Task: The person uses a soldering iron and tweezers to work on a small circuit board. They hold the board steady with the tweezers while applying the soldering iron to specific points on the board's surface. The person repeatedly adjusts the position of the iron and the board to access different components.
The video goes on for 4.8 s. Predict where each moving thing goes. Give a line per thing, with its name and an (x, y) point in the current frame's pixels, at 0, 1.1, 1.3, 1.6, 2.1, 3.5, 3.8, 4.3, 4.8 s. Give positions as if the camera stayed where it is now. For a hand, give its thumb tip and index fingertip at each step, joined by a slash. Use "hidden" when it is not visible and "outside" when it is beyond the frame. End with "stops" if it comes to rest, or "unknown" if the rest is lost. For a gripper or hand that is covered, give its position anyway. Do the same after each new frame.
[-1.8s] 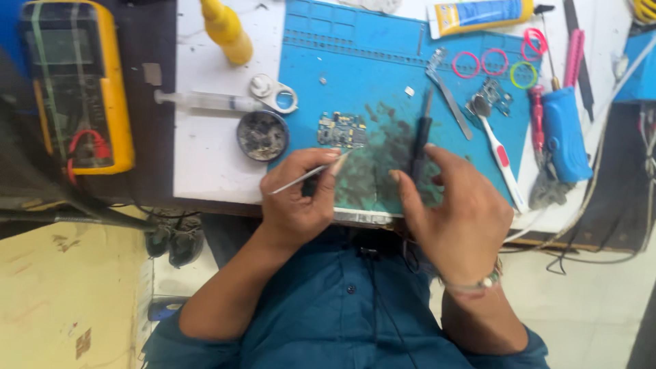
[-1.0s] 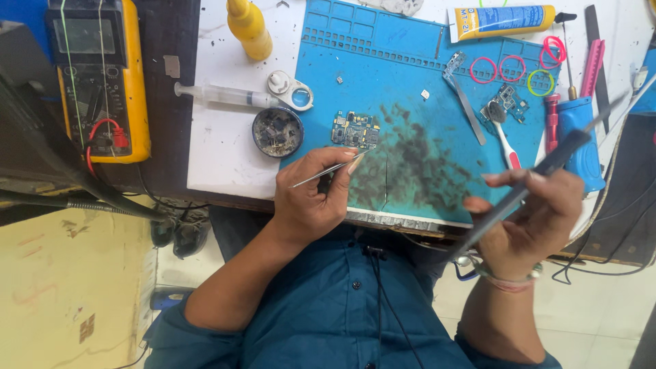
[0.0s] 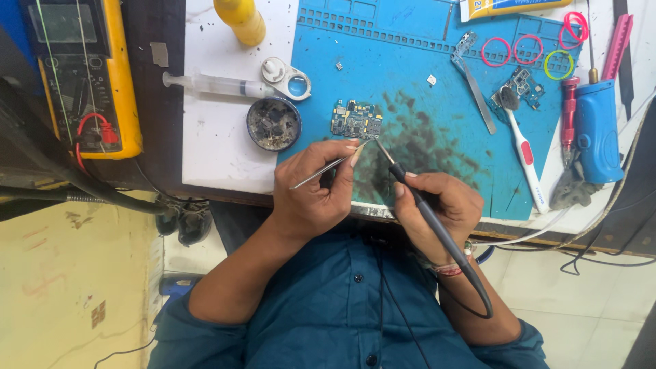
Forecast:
black soldering iron: (426, 212) (425, 215) (425, 215) (424, 214) (423, 214) (395, 163) (398, 175) (395, 168) (396, 168)
thin metal tweezers: (330, 165) (325, 166) (325, 165) (324, 163) (323, 163) (317, 158) (312, 165) (306, 166) (304, 162)
left hand: (353, 155)/(348, 148) (349, 154)/(344, 146) (348, 154)/(344, 146) (348, 153)/(343, 146) (346, 153)/(342, 146) (342, 152)/(337, 138) (338, 156)/(335, 145) stops
right hand: (399, 184)/(410, 177) (399, 185)/(410, 180) (399, 185)/(410, 180) (398, 185)/(408, 180) (398, 186)/(408, 181) (377, 146)/(377, 117) (372, 157)/(385, 128) (370, 152)/(384, 122) (369, 150)/(388, 123)

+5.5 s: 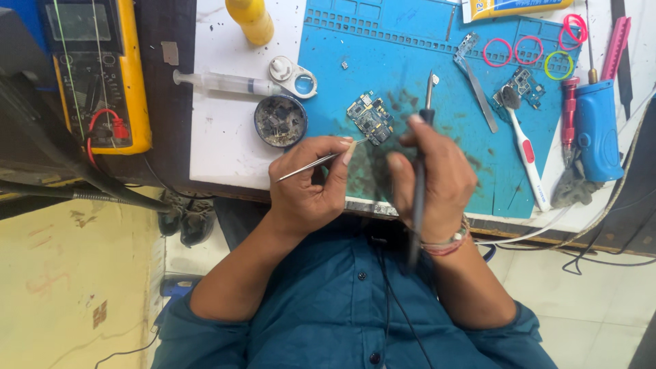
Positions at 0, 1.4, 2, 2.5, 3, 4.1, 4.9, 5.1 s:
black soldering iron: (420, 174) (417, 215) stops
right hand: (392, 154)/(419, 121) (393, 187)/(403, 182) stops

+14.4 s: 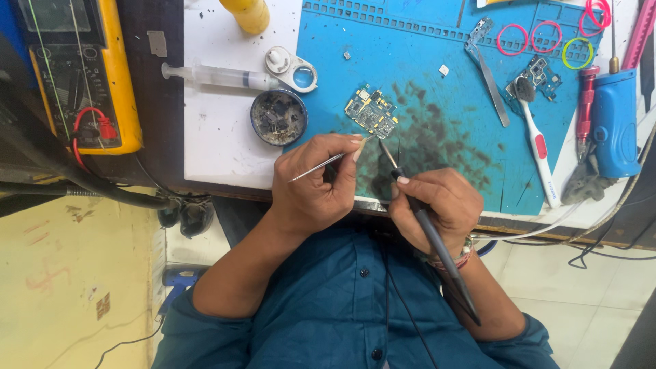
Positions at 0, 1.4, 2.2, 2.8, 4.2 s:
black soldering iron: (421, 216) (420, 215) (406, 162) (452, 168) (431, 205)
thin metal tweezers: (329, 161) (330, 160) (301, 148) (298, 146) (338, 158)
round dark flux tin: (279, 118) (279, 118) (269, 111) stops
left hand: (355, 149)/(352, 143) (355, 149)/(353, 143) (331, 136)/(323, 125) (340, 138)/(333, 125) (361, 145)/(361, 137)
right hand: (398, 186)/(406, 181) (396, 185)/(404, 179) (378, 138)/(392, 105) (420, 138)/(451, 105) (401, 168)/(416, 163)

